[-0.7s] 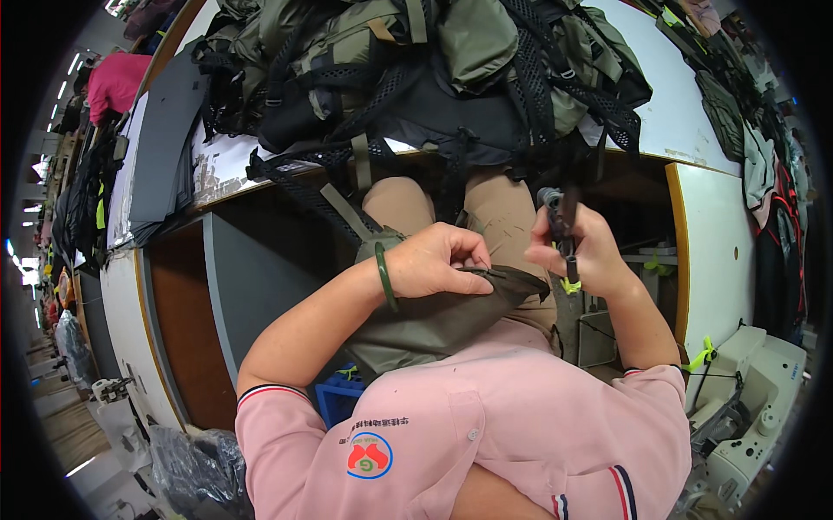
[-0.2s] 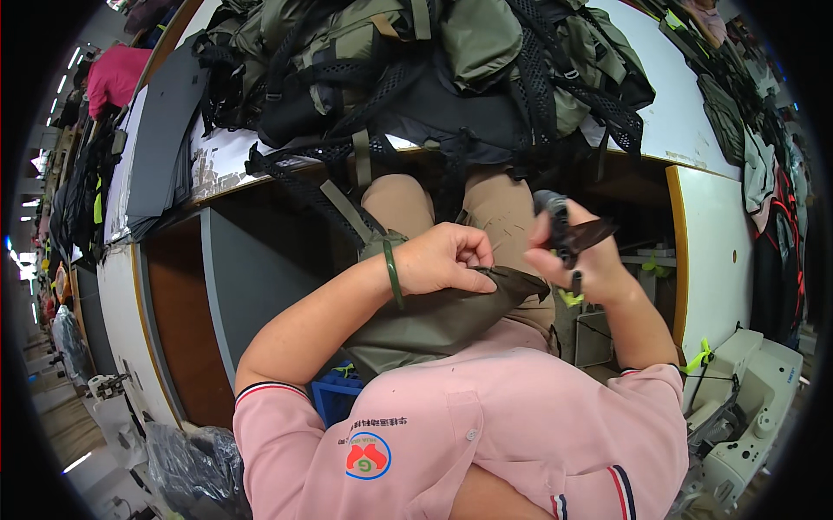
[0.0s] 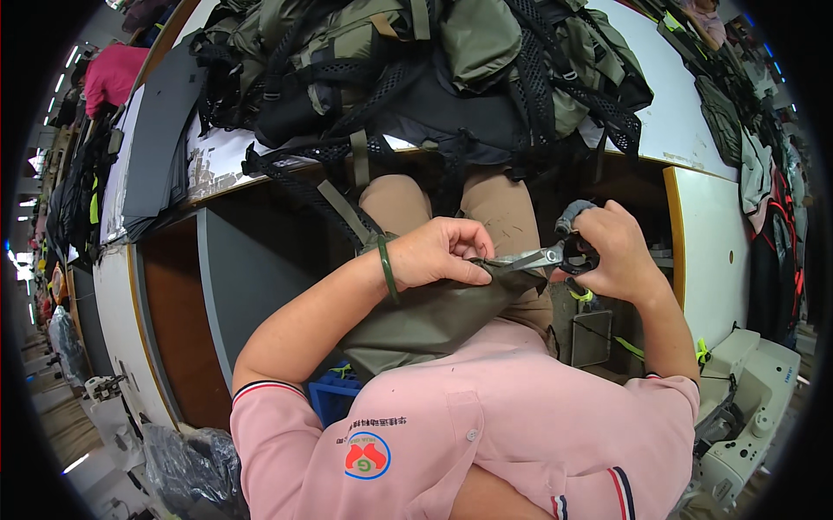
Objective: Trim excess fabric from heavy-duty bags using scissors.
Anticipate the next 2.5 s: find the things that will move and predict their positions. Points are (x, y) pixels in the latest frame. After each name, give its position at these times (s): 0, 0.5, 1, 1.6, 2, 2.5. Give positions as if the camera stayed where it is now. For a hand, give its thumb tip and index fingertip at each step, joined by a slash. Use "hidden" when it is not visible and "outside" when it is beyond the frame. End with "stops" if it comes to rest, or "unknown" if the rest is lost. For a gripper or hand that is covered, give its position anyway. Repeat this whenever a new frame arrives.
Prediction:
black-handled scissors: (552, 255) (552, 252) (545, 251) (558, 230) (541, 257) (547, 270)
left hand: (486, 284)/(489, 265) (491, 287)/(495, 271) (489, 287)/(492, 272) (489, 288)/(491, 273) (437, 259)/(435, 248) (416, 276)/(416, 267)
right hand: (559, 275)/(580, 240) (570, 270)/(586, 238) (573, 247)/(585, 228) (561, 256)/(581, 231) (527, 290)/(537, 274) (536, 296)/(545, 275)

